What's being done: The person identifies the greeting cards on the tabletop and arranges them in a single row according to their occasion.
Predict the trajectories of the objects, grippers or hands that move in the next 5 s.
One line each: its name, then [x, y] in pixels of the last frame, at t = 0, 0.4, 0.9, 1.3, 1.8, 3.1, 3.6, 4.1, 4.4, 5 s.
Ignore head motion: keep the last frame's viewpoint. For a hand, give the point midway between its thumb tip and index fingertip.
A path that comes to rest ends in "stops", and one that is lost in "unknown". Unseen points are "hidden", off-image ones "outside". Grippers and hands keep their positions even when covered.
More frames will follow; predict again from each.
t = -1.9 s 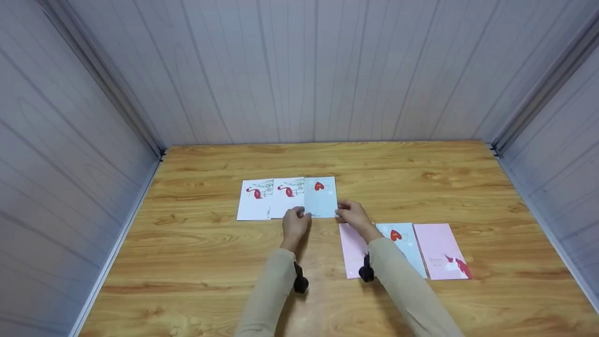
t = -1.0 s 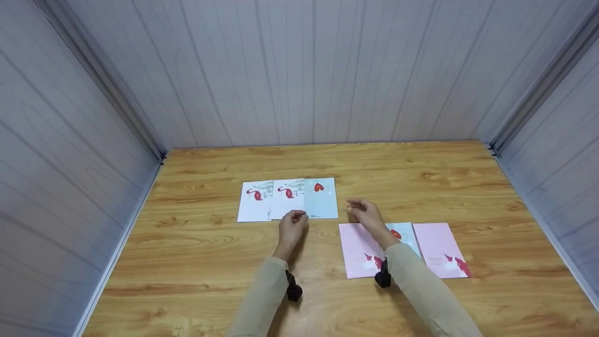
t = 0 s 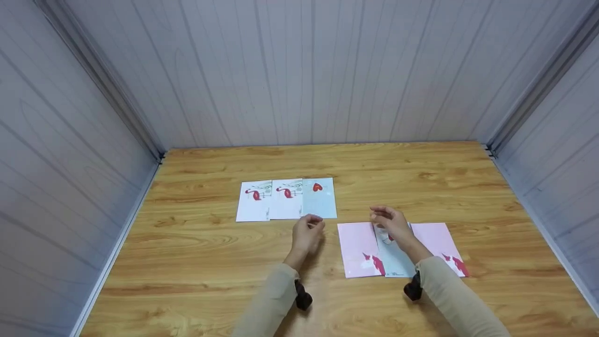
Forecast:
light blue greeting card with red heart: [394, 251] [394, 251] [394, 251] [394, 251] [394, 251] [399, 250] [399, 249] [401, 246] [401, 242] [402, 238]
left hand: [320, 220] [335, 226] [350, 230] [362, 234] [370, 238] [381, 246] [377, 240] [378, 242] [381, 246] [382, 246]
right hand: [369, 210] [384, 212] [394, 215] [401, 220] [408, 222] [406, 223] [407, 223] [410, 219] [412, 215] [411, 209]

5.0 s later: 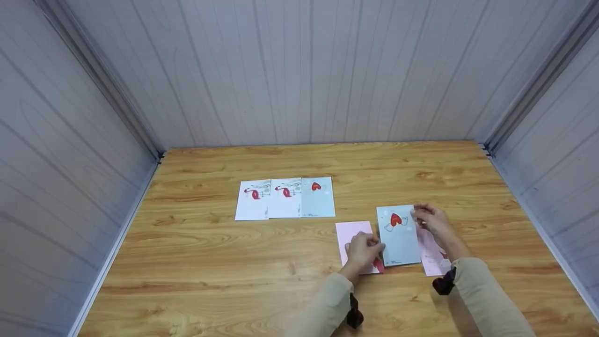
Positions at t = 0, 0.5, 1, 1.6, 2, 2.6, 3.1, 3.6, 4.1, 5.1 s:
light blue greeting card with red heart: [399, 235] [383, 224] [370, 214] [368, 205] [362, 197] [353, 197] [351, 196] stops
left hand: [380, 244] [365, 233] [350, 219] [348, 221] [344, 214] [337, 210] stops
right hand: [409, 207] [396, 219] [385, 221] [382, 212] [377, 204] [368, 203] stops

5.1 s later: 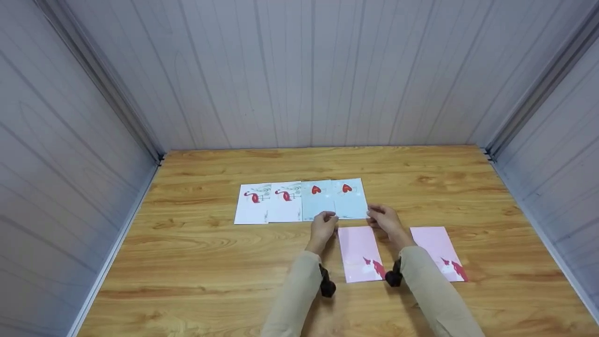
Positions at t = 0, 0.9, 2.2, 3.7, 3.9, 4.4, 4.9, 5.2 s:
pink unicorn greeting card: [361, 254] [361, 254] [362, 253] [362, 251] [360, 245] [365, 227] [371, 223] [374, 221]
left hand: [333, 214] [336, 228] [339, 234] [335, 227] [337, 229] [344, 237] [349, 243] [351, 242]
right hand: [367, 207] [372, 218] [373, 219] [368, 228] [371, 225] [381, 210] [386, 207] [389, 204]

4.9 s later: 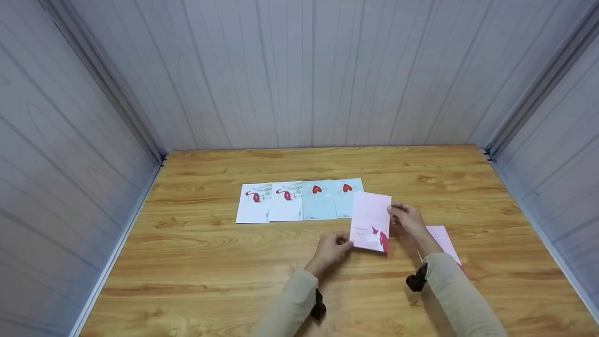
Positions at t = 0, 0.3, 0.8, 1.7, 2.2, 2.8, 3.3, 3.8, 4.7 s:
pink unicorn greeting card: [371, 222] [373, 220] [376, 205] [382, 200] [385, 202] [385, 199] stops
left hand: [349, 242] [352, 240] [357, 229] [364, 218] [369, 219] [378, 219] [374, 216] [371, 216] [372, 224]
right hand: [386, 206] [389, 203] [389, 212] [398, 211] [400, 211] [402, 210] [400, 208] [401, 210] [413, 209]

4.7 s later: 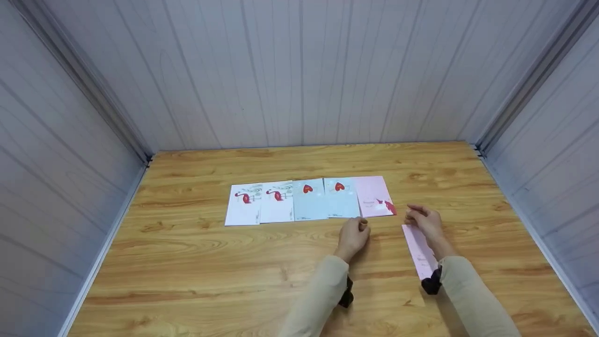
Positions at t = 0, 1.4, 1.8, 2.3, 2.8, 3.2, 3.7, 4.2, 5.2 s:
pink unicorn greeting card: [425, 251] [430, 252] [427, 253] [416, 259] [415, 261] [415, 261] [413, 264] [409, 258] [410, 231]
left hand: [364, 224] [385, 243] [386, 239] [387, 238] [386, 240] [386, 240] [386, 242] [385, 241] [384, 249]
right hand: [405, 207] [430, 227] [428, 229] [418, 234] [414, 233] [414, 235] [416, 237] [417, 232] [426, 211]

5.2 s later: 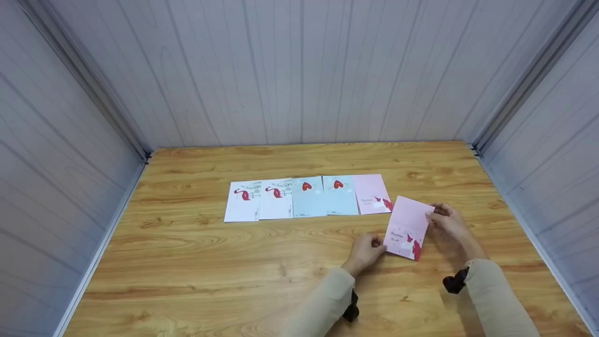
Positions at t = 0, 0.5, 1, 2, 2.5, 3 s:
pink unicorn greeting card: [408, 227] [404, 216] [403, 205] [409, 194] stops
left hand: [382, 245] [383, 236] [384, 227] [392, 214] stops
right hand: [424, 208] [421, 206] [415, 219] [425, 208] [425, 205] [424, 203]

